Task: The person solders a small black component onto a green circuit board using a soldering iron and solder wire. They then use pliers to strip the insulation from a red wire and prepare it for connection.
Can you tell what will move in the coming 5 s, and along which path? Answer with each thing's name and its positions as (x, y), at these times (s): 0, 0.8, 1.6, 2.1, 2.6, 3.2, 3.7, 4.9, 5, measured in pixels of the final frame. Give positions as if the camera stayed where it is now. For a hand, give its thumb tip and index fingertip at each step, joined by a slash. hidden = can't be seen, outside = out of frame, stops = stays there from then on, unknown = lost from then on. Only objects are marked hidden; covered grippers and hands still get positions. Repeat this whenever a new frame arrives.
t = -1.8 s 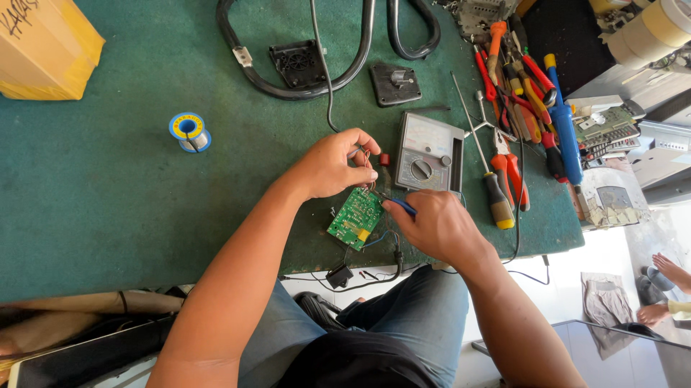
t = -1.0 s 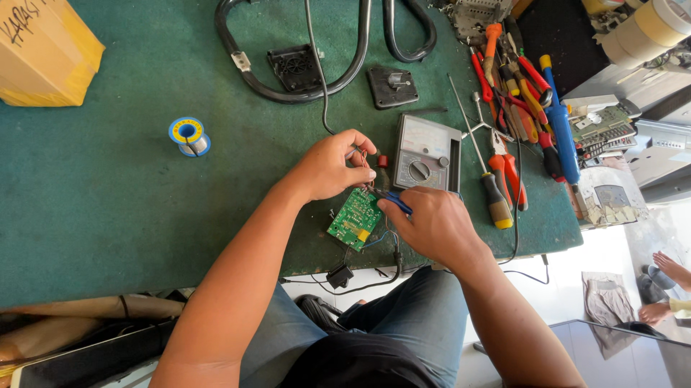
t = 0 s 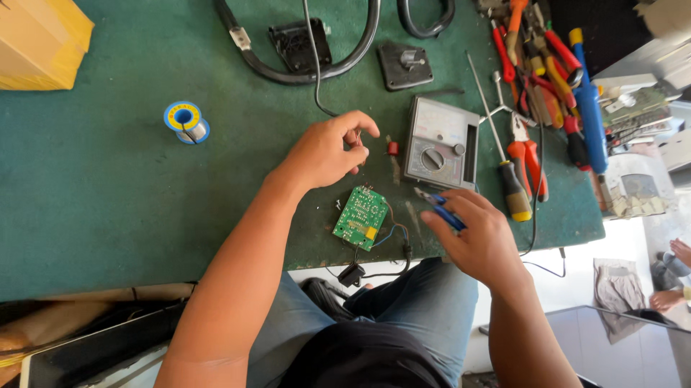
blue-handled cutting pliers: (443, 210) (436, 218) (396, 154) (441, 88) (424, 98) (415, 99) (434, 86) (404, 102) (407, 97)
grey fan cable with coloured wire ends: (318, 78) (325, 82) (322, 25) outside outside (309, 47) (309, 61) (319, 10) (323, 8)
left hand: (361, 154)/(373, 137) (363, 184)/(355, 180) (374, 140)/(399, 117) (332, 108)/(379, 100) (342, 86)/(355, 85) (373, 120)/(353, 130) (368, 114)/(358, 125) (358, 117)/(359, 121) (359, 118)/(357, 125)
right hand: (423, 215)/(440, 220) (422, 221)/(438, 223) (387, 158)/(399, 156) (420, 105)/(429, 99) (394, 111)/(401, 94) (396, 106)/(396, 105) (412, 90)/(414, 86) (388, 109)/(392, 105) (397, 102)/(406, 103)

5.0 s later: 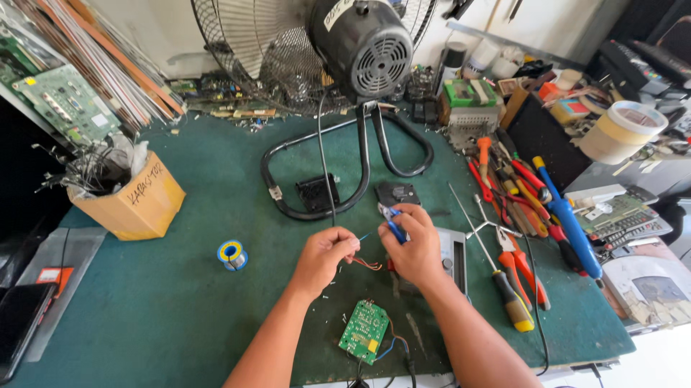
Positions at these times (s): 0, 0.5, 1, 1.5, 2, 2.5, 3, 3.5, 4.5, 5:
blue-handled cutting pliers: (392, 223) (379, 233) (375, 235) (381, 233) (384, 229) (373, 234) (362, 239) (363, 236) (377, 228) (385, 219)
left hand: (355, 241)/(355, 246) (357, 234)/(361, 220) (359, 238)/(364, 234) (365, 244)/(367, 237) (361, 237)/(363, 238) (359, 242)/(355, 239) (352, 244)/(352, 245) (359, 251)/(354, 248) (362, 235)/(366, 231) (365, 236)/(366, 230)
right hand: (385, 227)/(391, 228) (375, 240)/(377, 234) (366, 243)/(366, 236) (368, 240)/(371, 241) (367, 241)/(372, 234) (369, 237)/(374, 235) (364, 244)/(366, 239) (364, 242)/(366, 238) (372, 235)/(377, 231) (381, 224)/(384, 221)

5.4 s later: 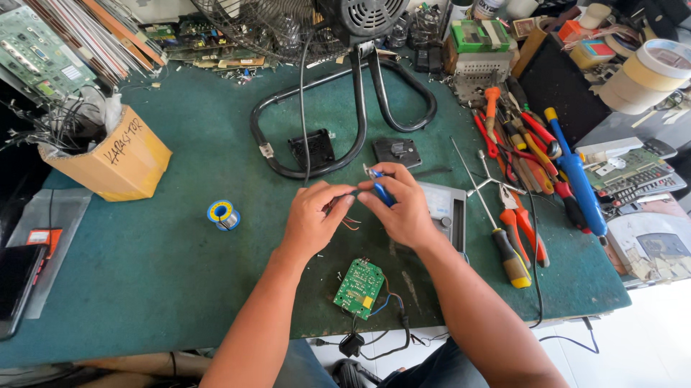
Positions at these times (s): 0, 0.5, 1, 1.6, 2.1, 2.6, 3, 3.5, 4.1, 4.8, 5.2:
blue-handled cutting pliers: (379, 188) (396, 176) (392, 182) (389, 186) (385, 185) (372, 178) (376, 193) (386, 184) (365, 192) stops
left hand: (351, 197)/(354, 190) (350, 195)/(352, 199) (332, 185)/(338, 183) (353, 197)/(352, 189) (329, 183)/(329, 177) (334, 190)/(337, 185) (345, 193)/(345, 189) (333, 184)/(333, 177) (338, 188)/(334, 182) stops
right hand: (362, 194)/(363, 185) (377, 179)/(379, 178) (365, 206)/(371, 188) (367, 195)/(371, 192) (384, 180)/(373, 199) (370, 189)/(357, 187) (357, 199)/(359, 194) (403, 174)/(390, 203) (361, 196)/(363, 202) (359, 199)/(371, 206) (360, 198)/(371, 207)

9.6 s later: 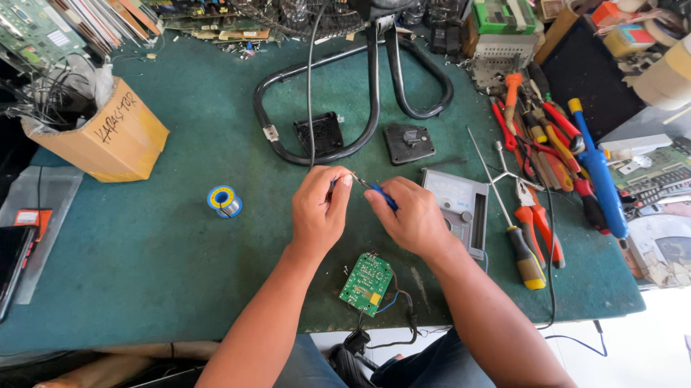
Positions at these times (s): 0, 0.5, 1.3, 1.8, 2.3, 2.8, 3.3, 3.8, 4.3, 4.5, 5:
blue-handled cutting pliers: (380, 193) (383, 189) (389, 181) (401, 182) (386, 191) (381, 188) (396, 181) (408, 176) (380, 178) (377, 184) (380, 187)
left hand: (345, 174)/(351, 174) (350, 175)/(355, 174) (353, 177)/(331, 185) (351, 202)/(358, 165) (352, 206)/(362, 168) (356, 207)/(360, 163) (355, 190)/(358, 165) (372, 188)/(369, 183) (346, 172)/(342, 165) (351, 176)/(345, 166) (353, 176)/(348, 168)
right hand: (370, 192)/(386, 202) (372, 190)/(385, 199) (391, 174)/(384, 202) (379, 187)/(381, 178) (370, 198)/(372, 192) (365, 194)/(376, 191) (374, 187)/(379, 184) (377, 181)/(388, 178) (379, 187)/(374, 183) (370, 191)/(378, 193) (373, 188)/(383, 196)

